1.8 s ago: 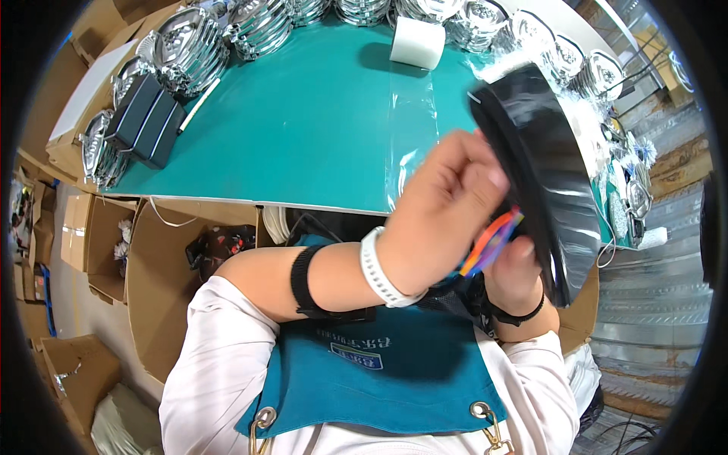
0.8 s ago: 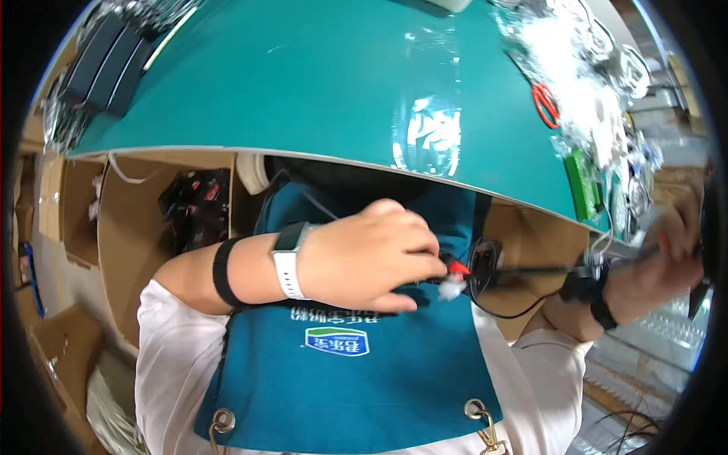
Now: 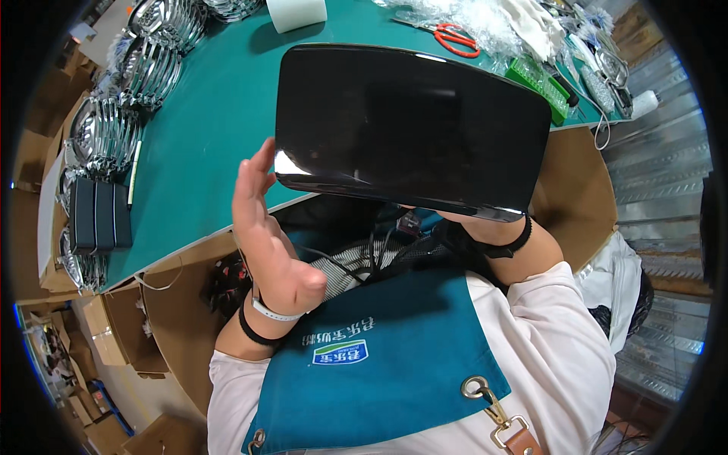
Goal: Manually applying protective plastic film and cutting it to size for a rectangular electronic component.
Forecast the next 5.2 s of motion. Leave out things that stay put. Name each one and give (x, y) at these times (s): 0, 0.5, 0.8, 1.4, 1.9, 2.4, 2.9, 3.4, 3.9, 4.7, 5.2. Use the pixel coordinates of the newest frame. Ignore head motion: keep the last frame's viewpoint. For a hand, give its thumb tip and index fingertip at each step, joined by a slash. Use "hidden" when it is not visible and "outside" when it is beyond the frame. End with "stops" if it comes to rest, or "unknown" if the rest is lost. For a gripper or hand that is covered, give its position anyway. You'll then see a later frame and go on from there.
black rectangular display unit with cable: (409, 127) (394, 123) (350, 124) (343, 120) (340, 80) (322, 122) (324, 126) (326, 128) (327, 126) (327, 121) (337, 116)
left hand: (343, 281)/(246, 151) (330, 318)/(266, 175) (352, 288)/(308, 180) (348, 279)/(321, 194) (374, 226)/(368, 172) (373, 224)/(371, 176) (372, 226)/(370, 179) (371, 226)/(371, 180) (371, 225)/(373, 183) (336, 255)/(335, 185) (365, 165)/(353, 95)
right hand: (363, 106)/(357, 70) (295, 95)/(292, 49) (271, 104)/(264, 47) (289, 97)/(273, 31) (424, 55)/(373, 17) (382, 82)/(348, 70) (381, 88)/(345, 74) (379, 94)/(345, 78) (388, 100)/(351, 79) (430, 13)/(398, 4) (461, 47)/(464, 44)

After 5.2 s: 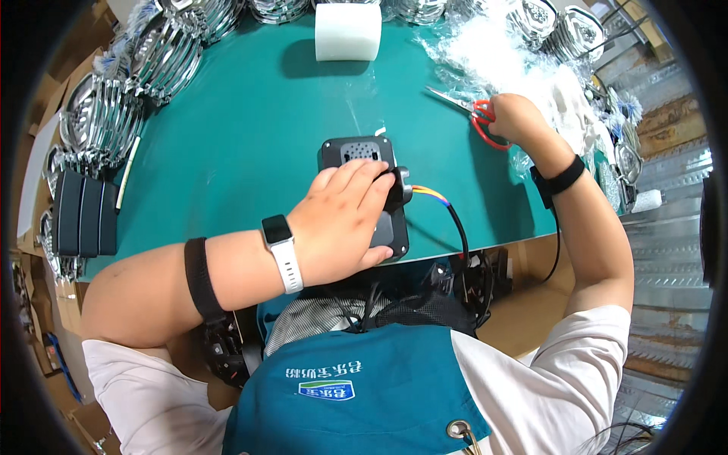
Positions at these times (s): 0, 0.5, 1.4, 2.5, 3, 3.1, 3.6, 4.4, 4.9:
black rectangular display unit with cable: (366, 193) (374, 202) (361, 198) (354, 194) (355, 199) (346, 189) (254, 282) (415, 320) (417, 332)
red-handled scissors: (478, 114) (521, 72) (469, 148) (415, 128) (355, 87) (392, 96) (449, 134) stops
clear plastic film sheet: hidden hidden hidden hidden hidden hidden (252, 274) (414, 310) (419, 362)
left hand: (380, 248)/(389, 175) (415, 154)/(413, 127) (384, 217)/(382, 169) (385, 222)/(386, 170) (383, 239)/(391, 185) (370, 258)/(392, 202) (331, 352)/(307, 361) (355, 409)/(312, 374) (429, 444)/(431, 375)
right hand: (499, 126)/(502, 122) (509, 72)/(506, 80) (460, 149)/(485, 170) (408, 140)/(440, 145) (341, 99)/(368, 104) (397, 107)/(412, 103) (358, 330)/(328, 308) (360, 347)/(345, 322) (368, 347)/(331, 327)

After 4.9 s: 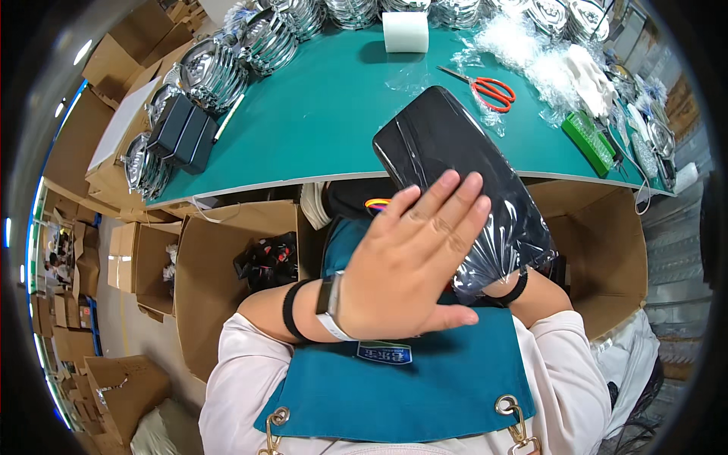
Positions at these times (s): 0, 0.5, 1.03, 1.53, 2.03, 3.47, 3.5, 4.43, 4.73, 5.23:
black rectangular display unit with cable: (461, 182) (435, 242) (404, 204) (439, 223) (441, 185) (404, 181) (416, 191) (452, 192) (569, 169) (676, 304)
clear plastic film sheet: (461, 182) (437, 252) (400, 199) (436, 223) (437, 186) (404, 181) (416, 191) (452, 192) (572, 174) (677, 305)
left hand: (480, 324)/(474, 199) (450, 225)/(422, 116) (488, 294)/(506, 235) (407, 166)/(374, 89) (478, 279)/(494, 224) (467, 277)/(486, 233) (469, 242)/(479, 185) (375, 174)/(399, 151) (414, 258)/(400, 166) (231, 230)/(249, 215)
right hand: (420, 209)/(390, 193) (401, 230)/(376, 214) (392, 243)/(372, 217) (431, 206)/(411, 195) (420, 210)/(403, 204) (411, 222)/(403, 200) (408, 227)/(400, 205) (416, 219)/(404, 203) (501, 179)/(513, 154) (672, 262)/(671, 258)

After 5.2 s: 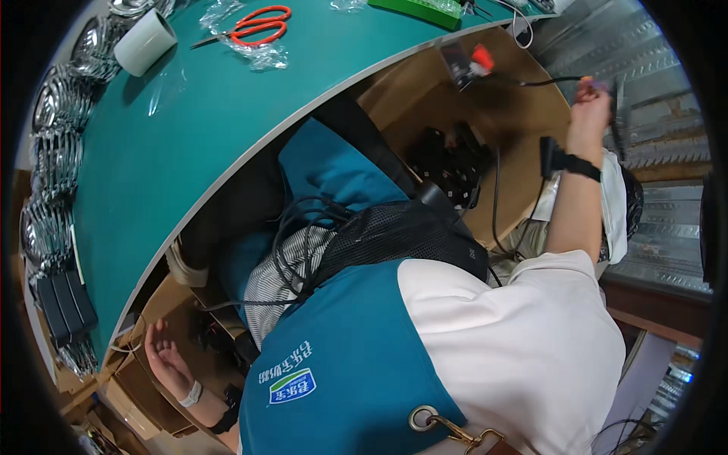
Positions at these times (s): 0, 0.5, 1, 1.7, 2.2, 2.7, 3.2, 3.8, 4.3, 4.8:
black rectangular display unit with cable: hidden hidden (236, 294) (219, 303) (161, 377) (157, 270) (157, 286) (207, 304) (202, 326) (168, 305)
crumpled clear plastic film: hidden hidden hidden hidden (162, 371) (143, 238) (145, 254) (191, 267) (193, 307) (160, 322)
left hand: (151, 357)/(152, 329) (236, 384)/(245, 381) (247, 304)/(243, 304) (232, 300)/(225, 306) (178, 380)/(150, 373) (195, 291)/(131, 290) (208, 293)/(146, 296) (221, 327)/(201, 310) (211, 370)/(170, 308) (151, 361)/(165, 266)
right hand: (587, 77)/(584, 73) (472, 129)/(469, 133) (429, 111)/(422, 107) (412, 106)/(405, 103) (238, 283)/(193, 234) (186, 285)/(165, 242) (183, 306)/(159, 267) (186, 269)/(166, 270) (182, 277)/(171, 275) (197, 325)/(188, 327)

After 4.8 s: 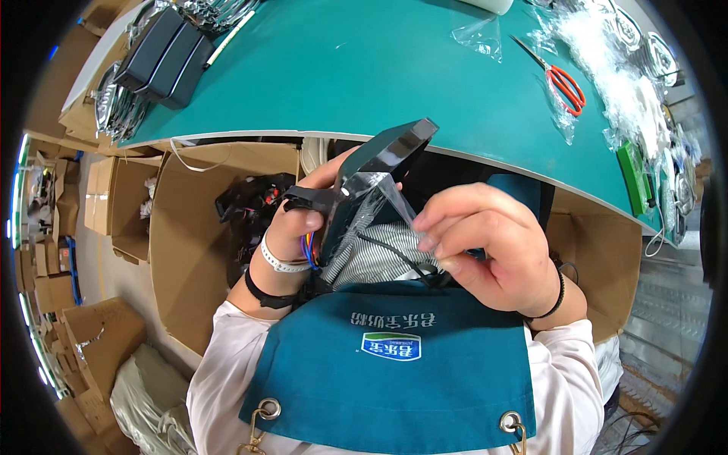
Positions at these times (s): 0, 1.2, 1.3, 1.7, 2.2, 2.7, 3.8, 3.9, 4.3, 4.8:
black rectangular display unit with cable: (370, 188) (248, 46) (264, 47) (271, 59) stops
roll of clear plastic film: (489, 5) (489, 5) (489, 5) (489, 5) (489, 5) outside outside outside outside outside
crumpled clear plastic film: (384, 202) (628, 81) (617, 77) hidden hidden hidden hidden hidden hidden hidden
left hand: (311, 220)/(384, 151) (217, 54)/(231, 45) (229, 53)/(242, 47) (234, 65)/(240, 66) (243, 42)/(243, 38) (468, 1)/(448, 2) (460, 11)/(461, 17) (460, 10)/(461, 17) outside (475, 110)/(469, 126)
right hand: (438, 251)/(446, 249) (619, 89)/(624, 87) (612, 93)/(616, 88) (577, 71)/(581, 49) (549, 53)/(554, 37) (484, 5)/(494, 16) (499, 20)/(497, 29) (503, 24)/(501, 34) (524, 9)/(525, 23) (532, 132)/(526, 154)

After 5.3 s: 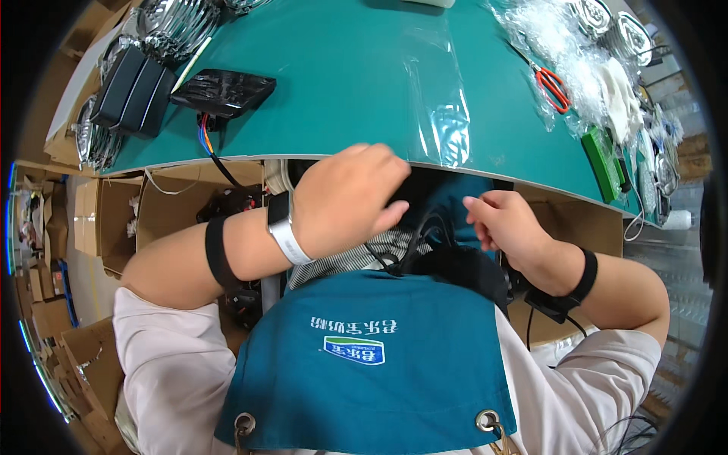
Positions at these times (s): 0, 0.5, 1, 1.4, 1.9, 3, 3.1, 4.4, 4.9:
black rectangular display unit with cable: (224, 92) (224, 92) (230, 91) (362, 82) (651, 204) (447, 108) stops
roll of clear plastic film: (432, 2) outside outside outside stops
left hand: (397, 205)/(400, 181) (389, 225)/(399, 188) (234, 115)/(194, 112) (320, 145)/(275, 97) (454, 260)/(488, 211) (422, 220)/(443, 173) (422, 221)/(443, 173) (421, 206)/(436, 144) (423, 194)/(433, 126)
right hand: (468, 192)/(473, 214) (456, 1)/outside outside (410, 194)/(394, 120) (625, 249)/(618, 183) (492, 100)/(479, 82) (490, 100)/(477, 82) (498, 100)/(480, 90) (492, 105)/(477, 92)

